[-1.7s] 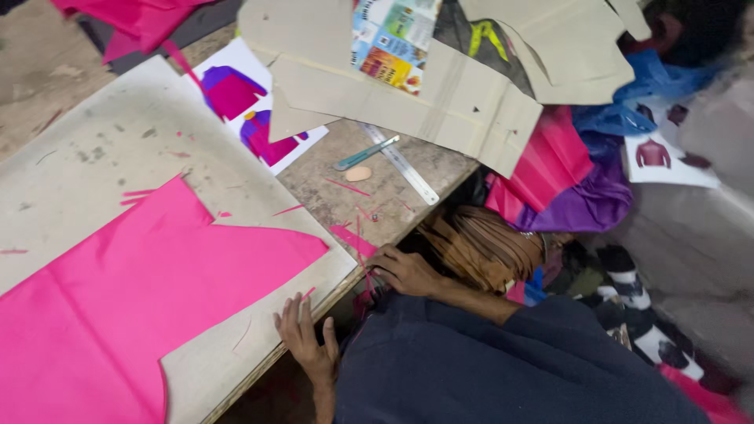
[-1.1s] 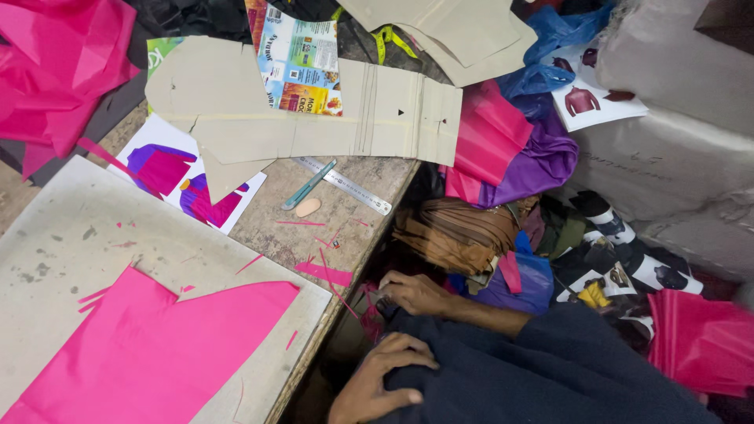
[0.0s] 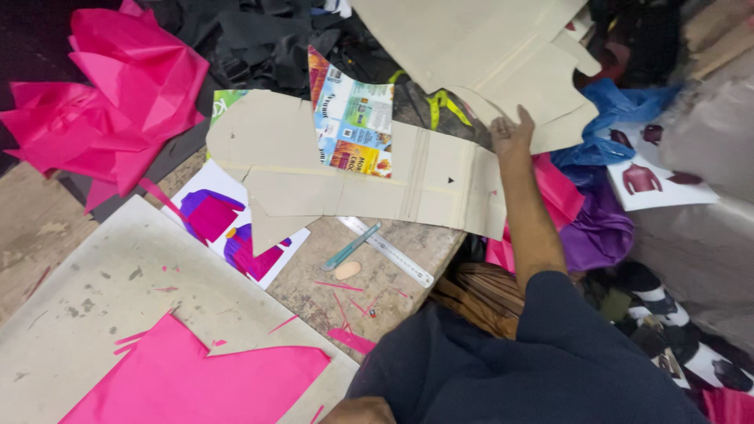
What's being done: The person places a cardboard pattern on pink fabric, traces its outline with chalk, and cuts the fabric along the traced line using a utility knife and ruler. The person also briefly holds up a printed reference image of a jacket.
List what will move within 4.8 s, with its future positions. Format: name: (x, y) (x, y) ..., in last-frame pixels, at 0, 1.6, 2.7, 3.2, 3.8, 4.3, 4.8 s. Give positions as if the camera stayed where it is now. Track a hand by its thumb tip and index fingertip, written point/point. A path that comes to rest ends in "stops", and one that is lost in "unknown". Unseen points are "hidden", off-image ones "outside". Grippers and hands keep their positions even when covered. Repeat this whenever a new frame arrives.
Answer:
large cardboard jacket body pattern: (465, 41) outside outside outside stops
peach oval chalk: (346, 270) hidden (343, 259) (153, 319) (149, 319) (135, 321) (186, 324)
left hand: outside outside (141, 405)/(86, 401) (194, 356)/(118, 363) (190, 363)/(116, 369) (187, 363)/(112, 369) (156, 382)/(117, 375)
right hand: (526, 89)/(501, 104) (143, 138)/(166, 160) (344, 271)/(332, 260) (154, 334)/(134, 321) (147, 332)/(125, 323) (135, 332)/(111, 321) (171, 338)/(166, 319)

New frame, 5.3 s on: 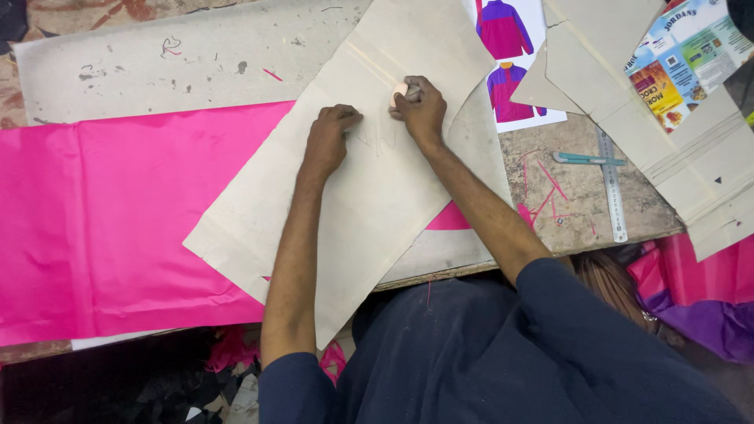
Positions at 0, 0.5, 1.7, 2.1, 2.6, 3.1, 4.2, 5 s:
peach oval chalk: (399, 93) (399, 98) (332, 170) (391, 234) (439, 262) (460, 251) (552, 185) (550, 179)
left hand: (344, 136)/(361, 116) (349, 139)/(353, 113) (335, 129)/(352, 115) (332, 130)/(349, 114) (329, 136)/(343, 117) (364, 250)/(367, 235) (477, 311)/(483, 310) (475, 305)/(475, 298)
right hand: (394, 91)/(402, 75) (396, 93)/(407, 85) (336, 180)/(330, 163) (397, 242)/(384, 226) (442, 272)/(447, 248) (462, 262)/(469, 241) (555, 192)/(562, 176) (550, 188)/(557, 171)

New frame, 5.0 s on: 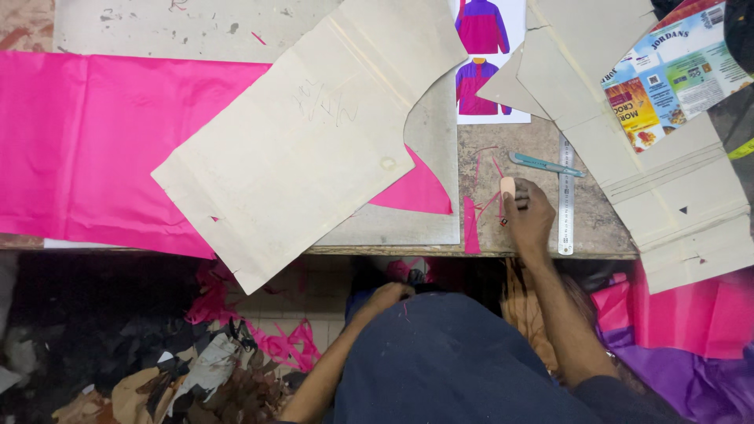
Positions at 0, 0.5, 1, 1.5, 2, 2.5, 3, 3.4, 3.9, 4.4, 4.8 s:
peach oval chalk: (508, 186) (438, 134) (396, 111) (397, 109) (393, 112) (394, 116) (394, 120) (395, 122) (370, 98) (347, 71) (324, 43)
left hand: (418, 300)/(423, 295) (388, 174)/(396, 160) (397, 154)/(397, 130) (395, 156)/(395, 134) (393, 156)/(391, 131) (393, 158)/(390, 134) (390, 157)/(387, 134) stops
right hand: (507, 195)/(516, 179) (442, 143)/(449, 133) (400, 119)/(401, 100) (401, 119)/(400, 101) (399, 122)/(397, 103) (401, 127)/(399, 109) (400, 130)/(398, 114) (400, 132)/(398, 116) (376, 109)/(373, 92) (351, 81)/(347, 65) (330, 55)/(325, 39)

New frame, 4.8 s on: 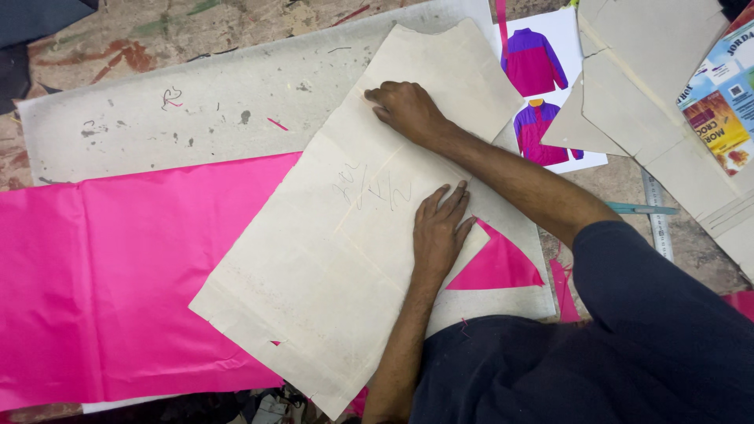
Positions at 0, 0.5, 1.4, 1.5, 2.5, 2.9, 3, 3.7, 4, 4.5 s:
peach oval chalk: (369, 99) (388, 56) (570, 226) (569, 226) (564, 222) stops
left hand: (474, 219)/(466, 195) (476, 219)/(466, 193) (362, 252)/(356, 234) (350, 267)/(338, 252) (344, 266)/(331, 254) stops
right hand: (378, 111)/(369, 95) (403, 76)/(400, 45) (573, 234)/(579, 217) (572, 233)/(578, 217) (567, 233)/(574, 214) stops

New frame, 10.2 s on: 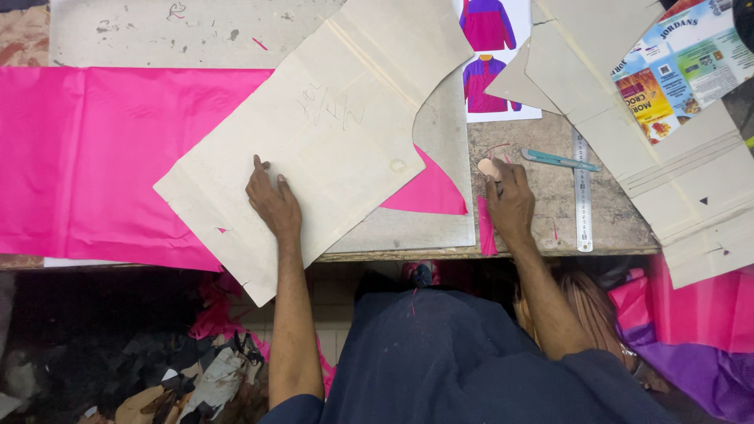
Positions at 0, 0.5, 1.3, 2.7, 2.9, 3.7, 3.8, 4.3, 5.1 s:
printed picture of pink and purple jackets: (492, 53) (492, 53) (492, 53) (492, 53) (492, 53) (484, 50) (482, 47) (553, 14) outside
long cardboard sleeve pattern: (641, 133) (641, 133) (641, 133) (650, 94) (650, 67) (626, 44) stops
colourful cereal-box pattern piece: (676, 71) (676, 71) (676, 71) (678, 39) (677, 17) outside stops
small pointed cardboard pattern piece: (511, 84) (511, 84) (511, 84) (540, 74) (541, 60) (539, 31) (539, 31) hidden hidden
left hand: (282, 179)/(259, 159) (289, 177)/(267, 159) (284, 183)/(274, 168) unknown
right hand: (489, 180)/(497, 162) (490, 179)/(497, 161) (529, 143)/(521, 128) (608, 104)/(642, 88) (603, 97)/(617, 87) (515, 81)/(521, 68) (517, 81)/(522, 66) (618, 65)/(623, 59) (527, 35)/(523, 35)

